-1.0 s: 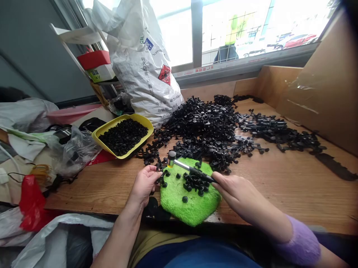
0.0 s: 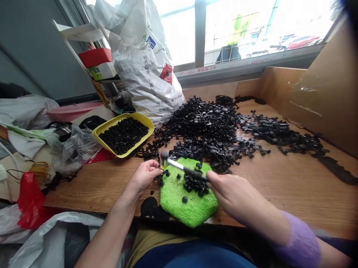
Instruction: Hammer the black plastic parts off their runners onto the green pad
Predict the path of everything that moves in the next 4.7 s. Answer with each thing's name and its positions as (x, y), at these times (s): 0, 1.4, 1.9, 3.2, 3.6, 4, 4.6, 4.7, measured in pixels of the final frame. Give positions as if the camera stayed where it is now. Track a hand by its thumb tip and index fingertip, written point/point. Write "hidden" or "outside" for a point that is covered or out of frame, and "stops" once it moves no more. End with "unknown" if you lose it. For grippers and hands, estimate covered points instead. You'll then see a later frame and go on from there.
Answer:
small mallet with yellow tip and black handle: (186, 170) (241, 174) (246, 173) (257, 173) (265, 177) (265, 178) (258, 176) (260, 177)
black plastic runner: hidden hidden hidden (144, 154) (137, 148) (124, 162) (100, 190) (106, 186)
black plastic runner: hidden hidden hidden hidden (145, 163) (140, 169) stops
left hand: (166, 171)/(161, 170) (97, 228)/(91, 237) (143, 157)/(152, 153) (145, 154)/(143, 152) (139, 146)/(137, 145) (123, 162)/(122, 160) (105, 192)/(100, 187) (108, 189)/(107, 184)
right hand: (213, 182)/(218, 191) (260, 190)/(253, 205) (261, 191)/(255, 202) (272, 198)/(262, 200) (279, 201)/(269, 202) (278, 200)/(268, 201) (272, 199)/(262, 198) (272, 199)/(262, 198)

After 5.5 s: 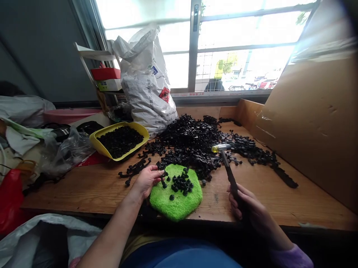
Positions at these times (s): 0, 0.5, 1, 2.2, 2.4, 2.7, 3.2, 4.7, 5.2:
small mallet with yellow tip and black handle: (230, 173) (224, 173) (193, 174) (198, 175) (210, 183) (210, 191) (205, 195) hidden (222, 182)
black plastic runner: (163, 178) (163, 179) (163, 179) (162, 179) (157, 191) (162, 200) (164, 200) hidden hidden
left hand: (166, 171)/(161, 169) (167, 172)/(161, 169) (167, 171)/(160, 169) (166, 174)/(160, 170) (160, 186)/(158, 181) (167, 192)/(164, 189) (170, 193)/(165, 190) unknown
right hand: (237, 191)/(230, 191) (233, 190)/(227, 194) (208, 190)/(209, 196) (212, 191)/(214, 199) (226, 200)/(226, 209) (227, 207)/(227, 215) (225, 213)/(224, 221) unknown

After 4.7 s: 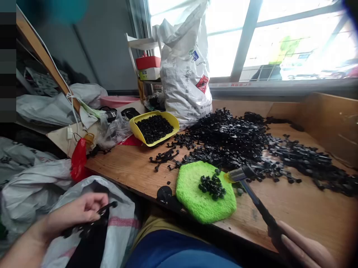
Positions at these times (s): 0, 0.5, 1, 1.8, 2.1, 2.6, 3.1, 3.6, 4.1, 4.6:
small mallet with yellow tip and black handle: hidden (274, 200) (271, 195) (276, 196) (276, 196) (276, 196) (275, 194) (275, 192) (277, 194) (279, 196)
black plastic runner: (162, 158) (162, 158) (162, 158) (162, 158) (162, 158) (162, 158) (164, 157) (165, 145) (179, 167) (184, 169)

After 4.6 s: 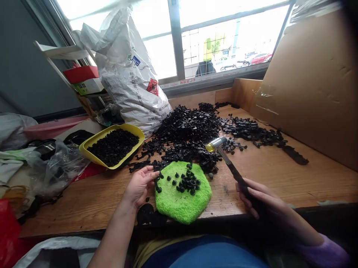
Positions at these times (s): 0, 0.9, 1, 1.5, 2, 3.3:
small mallet with yellow tip and black handle: (233, 169) (232, 169) (232, 169) (223, 171) (193, 165) (206, 179)
black plastic runner: (157, 179) (162, 176) (162, 177) (163, 178) (163, 178) (165, 185)
left hand: (159, 174)/(157, 169) (164, 172)/(162, 169) (164, 172)/(162, 169) (166, 172)/(160, 171) (165, 171)/(159, 171) (168, 182)/(167, 177)
right hand: (247, 188)/(240, 193) (246, 187)/(237, 191) (246, 187)/(238, 191) (238, 186)/(233, 192) (209, 179)/(212, 187) (226, 193)/(226, 200)

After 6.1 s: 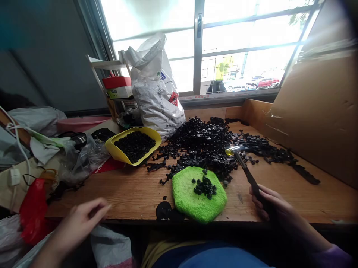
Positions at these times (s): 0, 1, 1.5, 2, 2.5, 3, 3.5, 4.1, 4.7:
black plastic runner: (157, 166) (139, 176) (137, 166) (127, 175) (127, 191) (130, 185) (127, 185) (187, 177) (188, 177)
short black plastic runner piece: hidden (147, 185) (148, 169) (148, 174) stops
right hand: (260, 188)/(259, 200) (265, 189)/(260, 197) (260, 191)/(258, 197) (261, 191)/(260, 197) (260, 192)/(256, 194) (261, 191)/(254, 191) (262, 192)/(262, 198) (263, 190)/(258, 194) (263, 189)/(256, 193)

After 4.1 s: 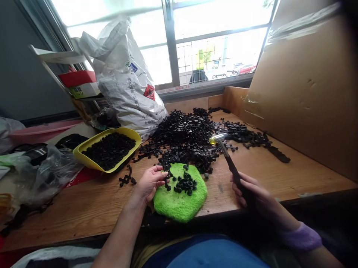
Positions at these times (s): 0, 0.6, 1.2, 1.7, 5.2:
small mallet with yellow tip and black handle: (230, 163) (229, 162) (199, 169) (193, 178) (232, 167)
left hand: (168, 173)/(164, 168) (172, 173)/(166, 168) (171, 172)/(165, 169) (171, 173)/(166, 170) (108, 204)/(108, 201)
right hand: (239, 180)/(235, 184) (238, 178)/(232, 183) (218, 184)/(218, 190) (214, 186)/(215, 192) (243, 181)/(239, 188)

